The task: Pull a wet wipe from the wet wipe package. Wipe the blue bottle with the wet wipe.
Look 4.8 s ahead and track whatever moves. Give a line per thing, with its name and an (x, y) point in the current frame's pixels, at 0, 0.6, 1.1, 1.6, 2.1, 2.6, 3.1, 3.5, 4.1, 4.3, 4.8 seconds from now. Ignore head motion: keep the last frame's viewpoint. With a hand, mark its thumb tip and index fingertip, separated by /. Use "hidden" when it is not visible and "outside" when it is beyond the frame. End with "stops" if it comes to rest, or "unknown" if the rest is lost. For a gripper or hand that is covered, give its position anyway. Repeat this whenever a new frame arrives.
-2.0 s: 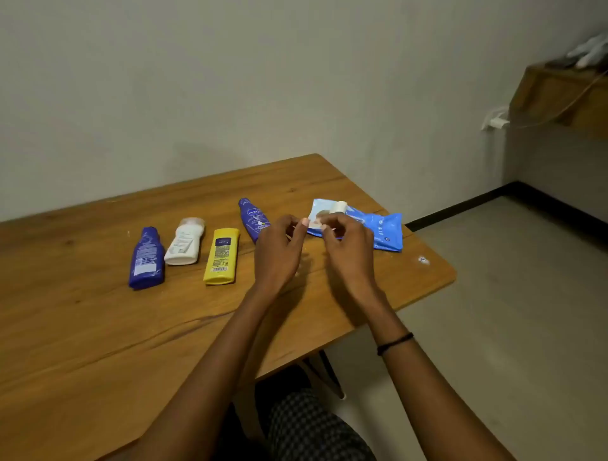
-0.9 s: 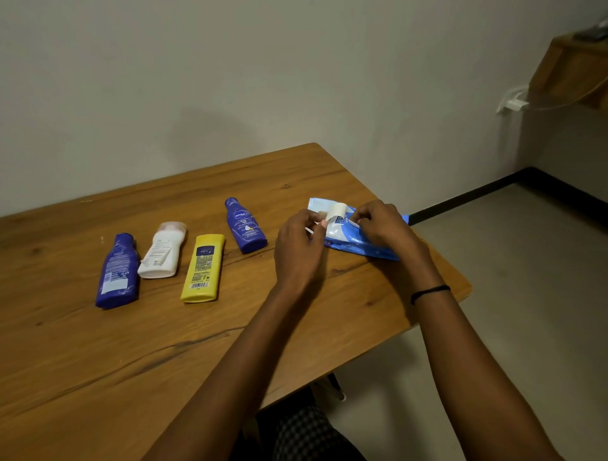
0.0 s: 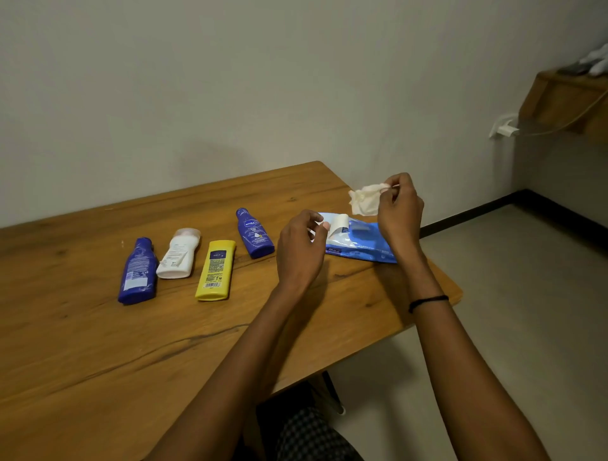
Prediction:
white wet wipe: (367, 199) (325, 230) (283, 236) (270, 221) (267, 216) (258, 212) (235, 226) (225, 192) (229, 202) (222, 197) (217, 185)
blue Nivea lotion bottle: (255, 235) (255, 235) (255, 235) (255, 233) (253, 225) (241, 214) (229, 214) (234, 218) (230, 220) (225, 215) (226, 215)
left hand: (324, 220)/(321, 217) (287, 237)/(285, 234) (244, 244)/(244, 238) (244, 223)/(234, 221) (252, 221)/(238, 214) (232, 213)/(229, 201) (212, 214)/(216, 201) (218, 219)/(222, 200) (211, 220)/(216, 204) (203, 215)/(212, 203) (204, 212)/(215, 205)
right hand: (393, 191)/(387, 186) (335, 216)/(333, 212) (291, 224)/(290, 220) (280, 208)/(274, 206) (263, 214)/(262, 215) (251, 210)/(255, 202) (234, 252)/(230, 220) (231, 202)/(230, 184) (228, 213)/(231, 193) (225, 212)/(225, 189) (220, 194)/(223, 175)

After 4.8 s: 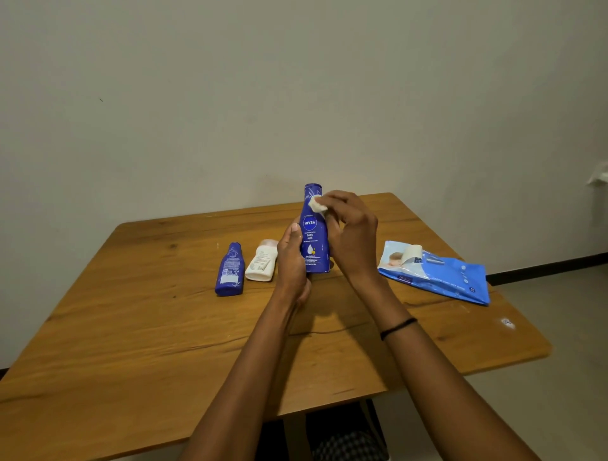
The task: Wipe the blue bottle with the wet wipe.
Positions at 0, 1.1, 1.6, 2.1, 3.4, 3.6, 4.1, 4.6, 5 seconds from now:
white wet wipe: (317, 204) (313, 244) (310, 205) (311, 253) (307, 249) (308, 247) (305, 196) (301, 202) (302, 194)
blue Nivea lotion bottle: (314, 231) (305, 230) (310, 228) (303, 224) (310, 217) (311, 216) (310, 225) (306, 228) (312, 226)
left hand: (298, 226)/(306, 221) (289, 226)/(297, 225) (294, 224)/(304, 222) (285, 220)/(294, 217) (291, 214)/(299, 203) (294, 217)/(311, 215) (297, 221)/(309, 211) (293, 225)/(305, 215) (304, 221)/(316, 205)
right hand: (319, 212)/(323, 197) (314, 255)/(318, 235) (309, 214)/(317, 200) (312, 268)/(316, 244) (304, 264)/(308, 240) (307, 261)/(313, 236) (314, 207)/(313, 191) (309, 213)/(306, 196) (305, 207)/(302, 195)

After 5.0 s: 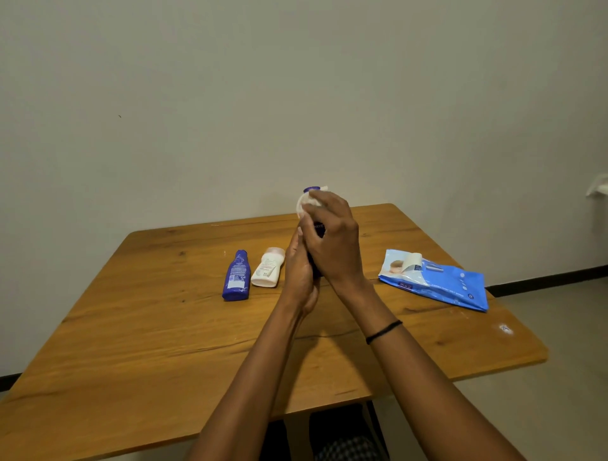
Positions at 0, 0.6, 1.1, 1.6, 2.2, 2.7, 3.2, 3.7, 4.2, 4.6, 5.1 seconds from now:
white wet wipe: (306, 202) (307, 210) (306, 221) (307, 212) (306, 200) (302, 264) (303, 210) (304, 255) (299, 206) (294, 259) (292, 201)
blue Nivea lotion bottle: (315, 233) (315, 234) (315, 232) (313, 230) (314, 232) (297, 227) (304, 229) (291, 226) (299, 226) (292, 229) (297, 232)
left hand: (308, 228)/(319, 214) (309, 226)/(318, 214) (306, 228)/(314, 217) (300, 227)/(311, 219) (299, 231)/(313, 226) (280, 223)/(294, 224) (287, 227)/(301, 224) (279, 225)/(293, 224) (288, 221)/(301, 216) (276, 222)/(295, 221) (287, 221)/(307, 219)
right hand: (309, 215)/(306, 204) (310, 224)/(311, 208) (308, 232)/(312, 215) (310, 225)/(316, 207) (311, 207)/(315, 195) (305, 276)/(308, 253) (305, 214)/(314, 200) (308, 264)/(312, 243) (305, 209)/(309, 198) (302, 268)/(305, 248) (299, 201)/(299, 194)

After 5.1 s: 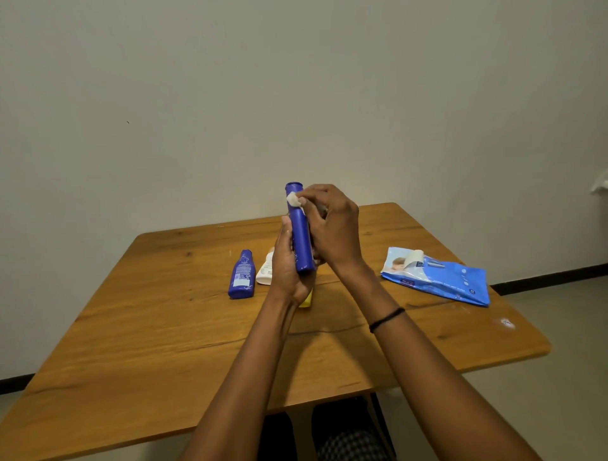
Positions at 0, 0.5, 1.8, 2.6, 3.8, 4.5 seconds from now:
white wet wipe: (295, 200) (304, 263) (300, 200) (298, 262) (298, 219) (296, 197)
blue Nivea lotion bottle: (300, 230) (300, 230) (311, 241) (297, 235) (300, 235) (308, 238)
left hand: (291, 219)/(310, 217) (291, 219)/(306, 228) (307, 226)/(312, 224) (287, 228)/(306, 232) (286, 231)/(305, 223) (294, 230)/(313, 224)
right hand: (301, 200)/(302, 193) (307, 273)/(309, 254) (308, 198)/(305, 194) (304, 267)/(304, 249) (302, 223)/(305, 211) (305, 199)/(304, 191)

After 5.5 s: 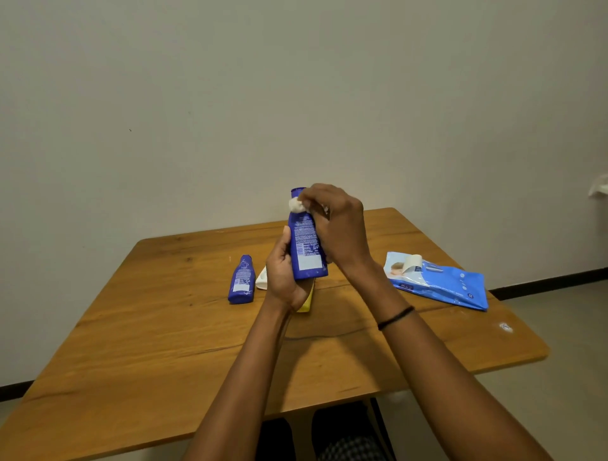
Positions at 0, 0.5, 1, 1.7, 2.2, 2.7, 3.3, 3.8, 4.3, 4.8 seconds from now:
white wet wipe: (297, 205) (298, 256) (290, 266) (301, 257) (292, 263) (286, 204) (285, 251) (280, 223) (275, 255) (273, 245)
blue Nivea lotion bottle: (305, 236) (294, 230) (288, 231) (282, 231) (292, 235) (291, 236) (289, 234) (288, 237) (287, 226) (280, 227)
left hand: (289, 230)/(310, 223) (280, 224)/(308, 217) (274, 224)/(307, 221) (270, 223)/(305, 216) (280, 230)/(294, 228) (282, 230)/(294, 225) (282, 229)/(290, 226) (271, 224)/(299, 217) (270, 221)/(290, 217) (265, 222)/(298, 219)
right hand: (309, 204)/(305, 198) (301, 263)/(306, 240) (297, 273)/(299, 252) (306, 263)/(310, 245) (301, 271)/(305, 253) (293, 203)/(295, 197) (291, 255)/(293, 239) (288, 227)/(290, 214) (282, 265)/(285, 244) (278, 256)/(278, 239)

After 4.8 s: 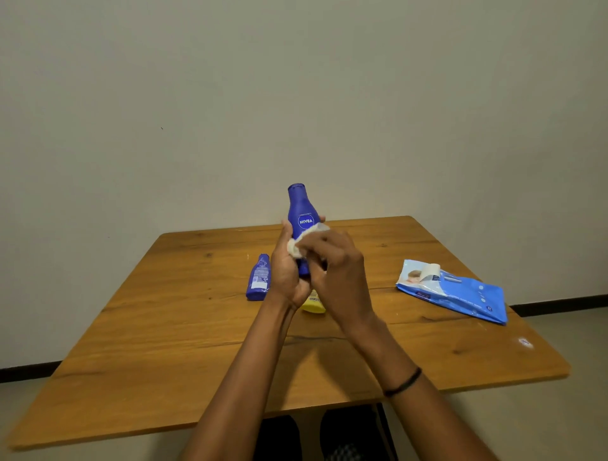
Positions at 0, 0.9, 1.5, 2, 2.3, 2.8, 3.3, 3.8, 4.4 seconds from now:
white wet wipe: (298, 244) (314, 249) (310, 246) (317, 218) (306, 205) (312, 239) (303, 215) (297, 193) (307, 243)
left hand: (290, 222)/(321, 222) (288, 216)/(319, 216) (283, 213)/(315, 210) (300, 218)/(315, 219) (299, 222)/(312, 219) (294, 222)/(307, 224) (303, 221)/(313, 219) (302, 212)/(315, 208) (286, 209)/(318, 213)
right hand: (302, 256)/(303, 239) (316, 255)/(324, 239) (317, 250)/(323, 236) (319, 215)/(328, 206) (311, 206)/(317, 193) (312, 247)/(326, 223) (305, 225)/(307, 206) (306, 195)/(304, 182) (307, 261)/(320, 230)

